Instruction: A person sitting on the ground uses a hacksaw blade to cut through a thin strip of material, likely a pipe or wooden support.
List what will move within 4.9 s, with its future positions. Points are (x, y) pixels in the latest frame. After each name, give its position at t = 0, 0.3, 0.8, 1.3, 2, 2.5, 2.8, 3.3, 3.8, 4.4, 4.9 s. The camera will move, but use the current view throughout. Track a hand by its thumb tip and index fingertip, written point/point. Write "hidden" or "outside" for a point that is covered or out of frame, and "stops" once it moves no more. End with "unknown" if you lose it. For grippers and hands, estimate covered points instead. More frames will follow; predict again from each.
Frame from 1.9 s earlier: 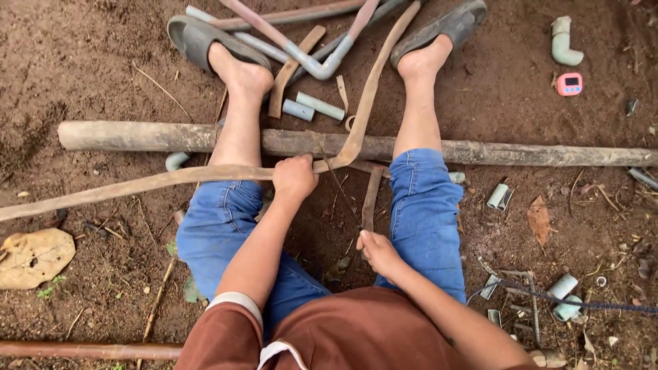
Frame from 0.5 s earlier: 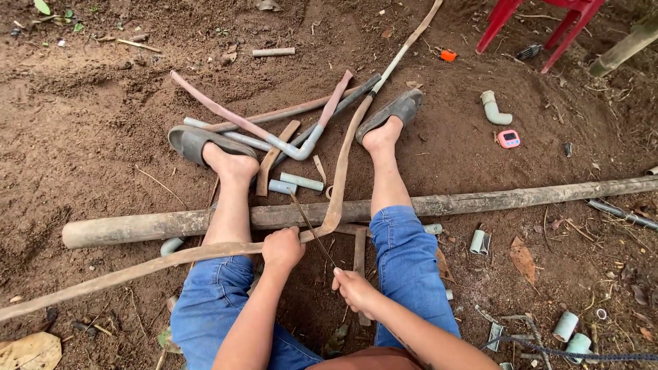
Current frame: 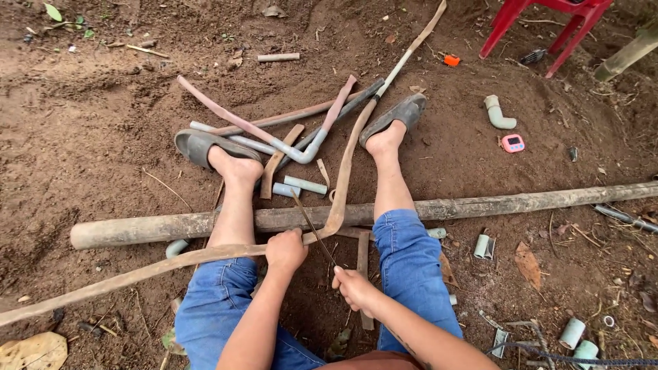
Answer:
hand saw with black handle: (317, 235) (324, 244) (329, 253) (327, 249) (321, 237) (327, 245) (324, 242) (320, 236) (325, 240) (325, 243) (321, 237)
right hand: (338, 267)/(334, 289) (346, 278)/(342, 299) (352, 291)/(351, 310) (350, 287)/(348, 306) (341, 267)/(339, 287) (350, 281)/(349, 304) (343, 277)/(342, 298) (342, 269)/(339, 291) (349, 276)/(345, 296) (349, 281)/(347, 302) (343, 271)/(341, 293)

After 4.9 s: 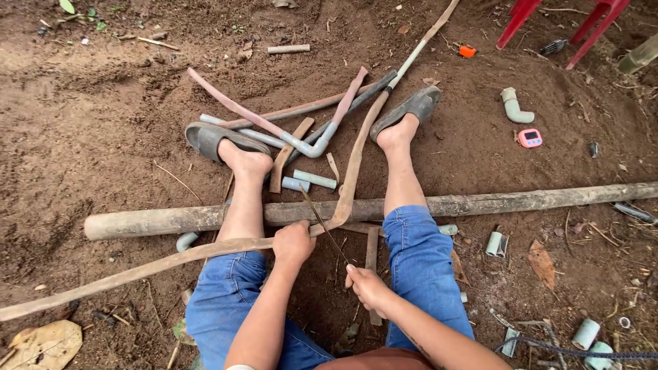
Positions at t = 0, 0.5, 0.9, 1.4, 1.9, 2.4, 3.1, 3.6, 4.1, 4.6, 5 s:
hand saw with black handle: (328, 232) (325, 228) (331, 241) (332, 243) (331, 240) (332, 243) (328, 238) (331, 243) (332, 244) (339, 255) (331, 235)
right hand: (350, 266)/(348, 288) (347, 263)/(345, 283) (354, 276)/(354, 297) (358, 280)/(356, 302) (356, 278)/(355, 299) (357, 281)/(357, 302) (351, 271)/(351, 292) (355, 282)/(354, 303) (357, 280)/(355, 298) (360, 288)/(353, 302) (356, 265)/(347, 285)

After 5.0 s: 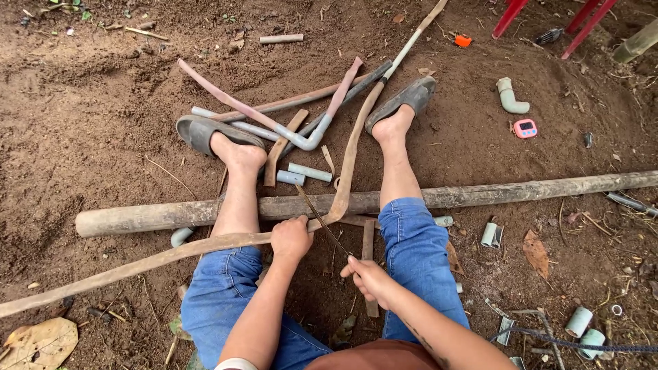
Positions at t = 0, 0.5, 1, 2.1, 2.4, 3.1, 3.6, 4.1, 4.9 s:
hand saw with black handle: (327, 228) (329, 230) (326, 230) (322, 225) (327, 234) (320, 221) (319, 216) (325, 228) (320, 218)
right hand: (352, 257)/(343, 277) (357, 265)/(352, 287) (351, 264)/(349, 287) (344, 257)/(340, 279) (352, 272)/(349, 293) (341, 255)/(338, 277) (340, 250)/(337, 272) (348, 267)/(345, 288) (343, 253)/(342, 277)

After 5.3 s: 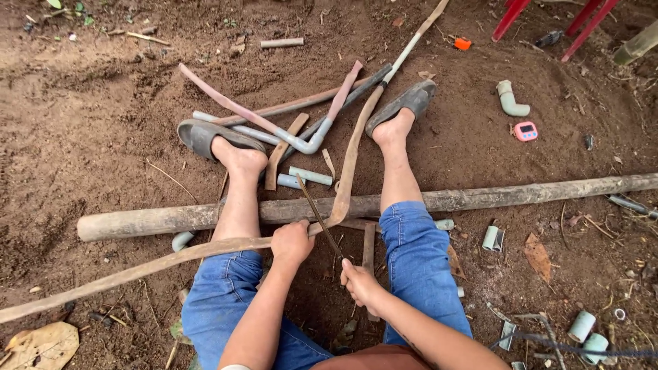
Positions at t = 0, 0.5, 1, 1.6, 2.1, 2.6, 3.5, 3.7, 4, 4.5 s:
hand saw with black handle: (323, 224) (326, 230) (330, 235) (333, 235) (346, 215) outside (457, 188) (445, 187) (436, 194) (418, 199)
left hand: (307, 235)/(301, 234) (309, 236)/(301, 234) (309, 235)/(302, 233) (309, 235)/(302, 232) (318, 230)/(310, 226) (321, 232)/(312, 223) (333, 231)/(321, 222) (331, 232)/(332, 223) (330, 235)/(334, 228) (337, 231)/(324, 225)
right hand: (346, 261)/(344, 284) (351, 265)/(349, 289) (357, 273)/(356, 297) (374, 267)/(377, 288) (381, 245)/(377, 268) outside (443, 223)/(427, 233) (432, 225)/(417, 235) (425, 231)/(411, 242) (412, 235)/(401, 247)

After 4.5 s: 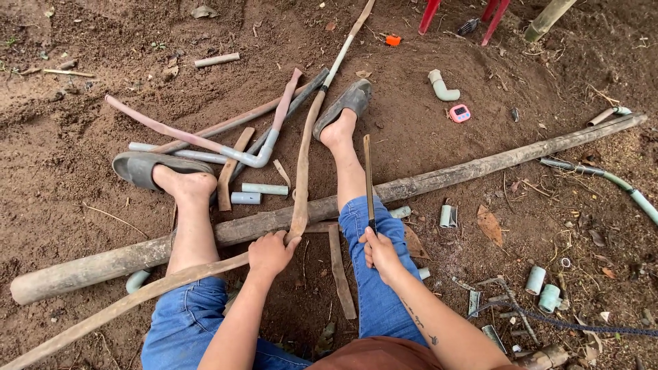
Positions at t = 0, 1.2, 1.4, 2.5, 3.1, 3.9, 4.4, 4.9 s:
hand saw with black handle: (369, 191) (365, 189) (365, 189) (367, 189) (364, 188) (363, 188) (346, 189) (282, 235)
long bent flattened tan pipe: (297, 228) (294, 224) (296, 219) (290, 214) (292, 219) (277, 205) (284, 211) (289, 219)
left hand: (297, 239)/(284, 235) (298, 232)/(283, 230) (301, 228)/(286, 226) (275, 226)/(269, 220) (278, 233)/(269, 226) (268, 220)/(257, 221) (272, 227)/(264, 227) (273, 233)/(265, 229)
right hand: (369, 227)/(362, 240) (365, 225)/(358, 239) (365, 225)/(358, 238) (366, 225)/(359, 238) (365, 225)/(358, 238) (364, 226)/(357, 239) (353, 233)/(349, 244) (317, 271)/(323, 280)

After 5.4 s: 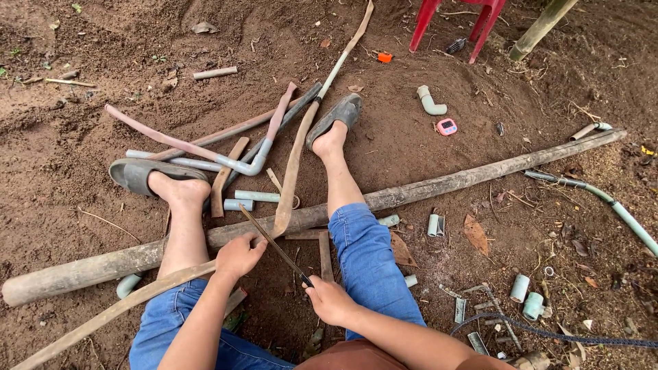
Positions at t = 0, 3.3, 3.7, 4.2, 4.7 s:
hand saw with black handle: (280, 251) (304, 234) (290, 233) (284, 247) (284, 242)
long bent flattened tan pipe: (280, 230) (277, 198) (272, 218) (276, 223) (280, 220)
left hand: (263, 244)/(254, 239) (252, 219)/(251, 218) (260, 236)/(253, 234) (248, 248)/(236, 245) (254, 234)/(239, 236)
right hand: (310, 290)/(306, 287) (314, 248)/(309, 258) (321, 266)/(317, 280) (319, 277)/(316, 290) (315, 274)/(312, 287)

